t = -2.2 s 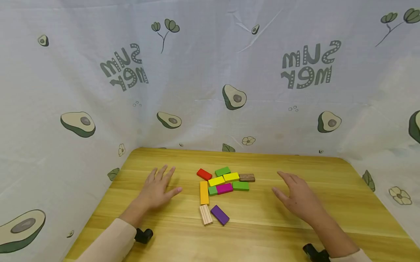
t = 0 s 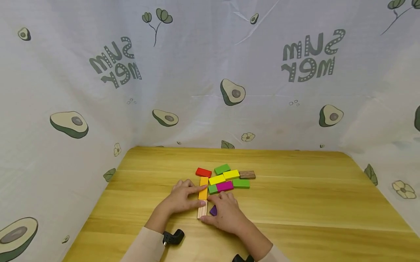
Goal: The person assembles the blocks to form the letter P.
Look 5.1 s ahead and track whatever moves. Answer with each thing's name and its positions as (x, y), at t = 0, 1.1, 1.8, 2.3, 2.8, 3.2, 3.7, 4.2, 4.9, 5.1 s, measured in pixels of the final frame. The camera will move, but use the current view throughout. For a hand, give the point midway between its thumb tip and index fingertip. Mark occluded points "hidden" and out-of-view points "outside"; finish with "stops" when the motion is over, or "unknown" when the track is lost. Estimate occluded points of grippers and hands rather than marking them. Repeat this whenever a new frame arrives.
long green block: (222, 169) hidden hidden hidden hidden hidden hidden (219, 171) (218, 160) (213, 154)
right hand: (210, 211) (216, 169) (213, 165) (214, 163) (216, 168) (214, 168) (214, 168) (232, 166) (225, 161) (222, 155)

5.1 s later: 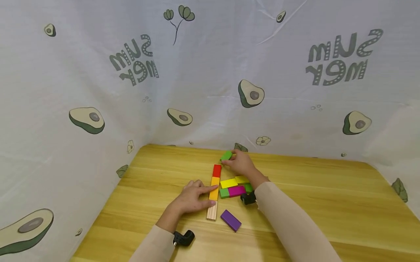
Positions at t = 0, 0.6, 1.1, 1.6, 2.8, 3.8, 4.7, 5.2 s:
long green block: (226, 156) (219, 158) stops
purple block: (231, 221) (231, 221) (231, 221) (231, 221) (231, 221) (219, 236) (210, 230) (208, 230)
right hand: (235, 158) (229, 157) (227, 157) (227, 158) (223, 178) (227, 244) (220, 237) (220, 239)

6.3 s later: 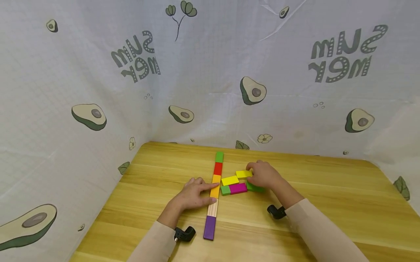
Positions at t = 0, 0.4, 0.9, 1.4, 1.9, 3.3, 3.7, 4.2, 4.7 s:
yellow block: (244, 174) (237, 160) (232, 152) stops
dark brown wooden block: (262, 177) (262, 177) hidden hidden hidden (249, 156) (245, 152) stops
right hand: (256, 177) (248, 162) (242, 153) (241, 152) (242, 151) (262, 157) (257, 153) stops

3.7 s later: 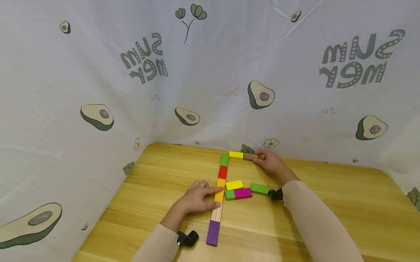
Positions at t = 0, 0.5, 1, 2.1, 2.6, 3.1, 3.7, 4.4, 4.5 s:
long green block: (260, 188) (260, 188) (260, 188) (260, 192) (264, 179) (262, 172) (262, 166) stops
right hand: (263, 158) (263, 157) (263, 158) (263, 189) (268, 175) (269, 172) (270, 166) stops

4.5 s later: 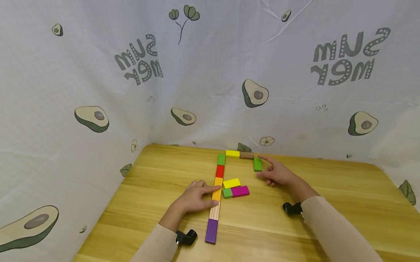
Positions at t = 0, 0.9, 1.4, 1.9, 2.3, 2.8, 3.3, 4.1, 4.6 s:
small green square block: (228, 193) (227, 194) (230, 194) (229, 179) stops
yellow block: (232, 183) (232, 183) (232, 183) (232, 183) (232, 183) (232, 183) (235, 192) (239, 180) (239, 180)
magenta block: (240, 191) (236, 194) (247, 205) stops
right hand: (265, 165) (235, 198) (239, 197) (237, 182) (235, 182) (235, 180) (246, 196) (249, 184) (249, 183)

